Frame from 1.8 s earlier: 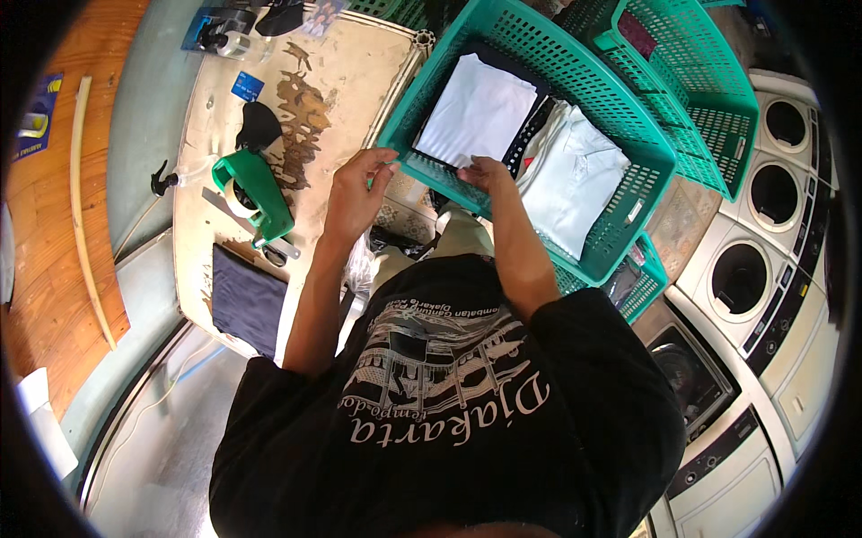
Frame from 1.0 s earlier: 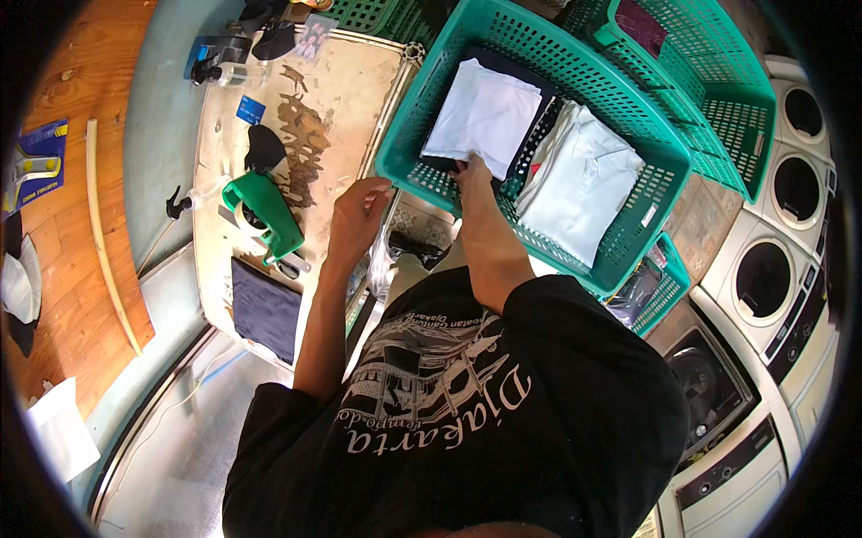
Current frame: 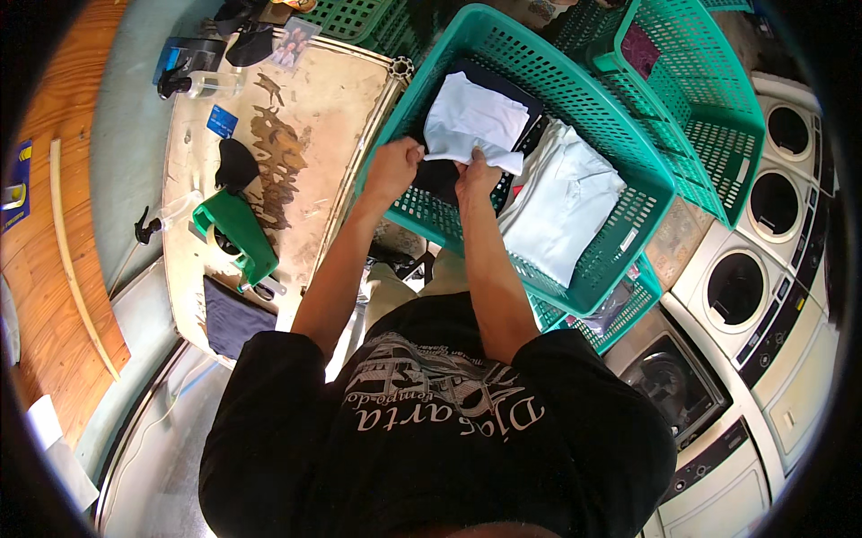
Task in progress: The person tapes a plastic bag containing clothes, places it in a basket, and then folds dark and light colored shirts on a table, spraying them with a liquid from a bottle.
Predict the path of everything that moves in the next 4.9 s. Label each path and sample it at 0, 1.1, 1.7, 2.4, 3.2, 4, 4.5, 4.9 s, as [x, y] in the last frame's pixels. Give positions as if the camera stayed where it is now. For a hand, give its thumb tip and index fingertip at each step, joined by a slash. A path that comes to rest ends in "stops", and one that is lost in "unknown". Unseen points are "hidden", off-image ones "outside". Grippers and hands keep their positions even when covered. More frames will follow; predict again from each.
folded pale lavender shirt: [474, 124] [528, 178] [583, 318] [233, 377] [231, 364] [225, 362] [221, 375] [230, 348]
left hand: [417, 153]/[421, 153] [516, 159]/[532, 147] [543, 252]/[562, 245] [245, 349]/[243, 332] [232, 359]/[241, 346] [229, 355]/[229, 350] [224, 366]/[224, 360] [226, 346]/[237, 343]
right hand: [474, 148]/[489, 142] [570, 209]/[576, 192] [647, 364]/[668, 328] [270, 355]/[265, 325] [231, 308]/[246, 293] [237, 304]/[237, 287] [232, 313]/[229, 297] [234, 295]/[243, 274]

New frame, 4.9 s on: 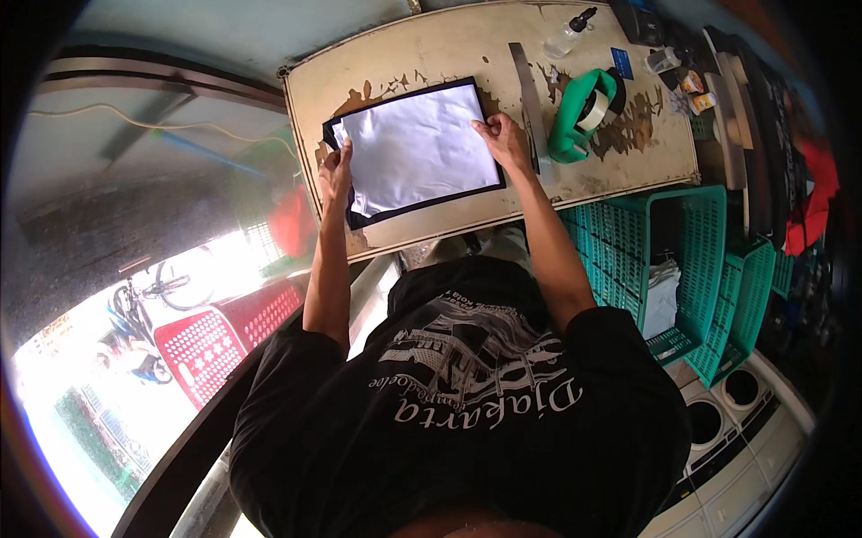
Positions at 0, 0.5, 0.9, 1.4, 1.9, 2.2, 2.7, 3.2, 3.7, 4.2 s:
left hand: [350, 142]/[344, 154] [356, 137]/[348, 140] [357, 138]/[349, 138] [374, 161]/[357, 174] [377, 195]/[355, 181] [352, 136]/[337, 143] [407, 99]/[397, 91] [473, 88]/[466, 83] [477, 85]/[469, 82] [439, 94]/[429, 85]
right hand: [469, 122]/[489, 122] [470, 109]/[483, 109] [472, 106]/[485, 106] [479, 144]/[504, 142] [485, 166]/[500, 157] [481, 154]/[501, 152] [481, 146]/[498, 148] [483, 146]/[495, 147] [497, 175]/[505, 178] [491, 149]/[498, 139]

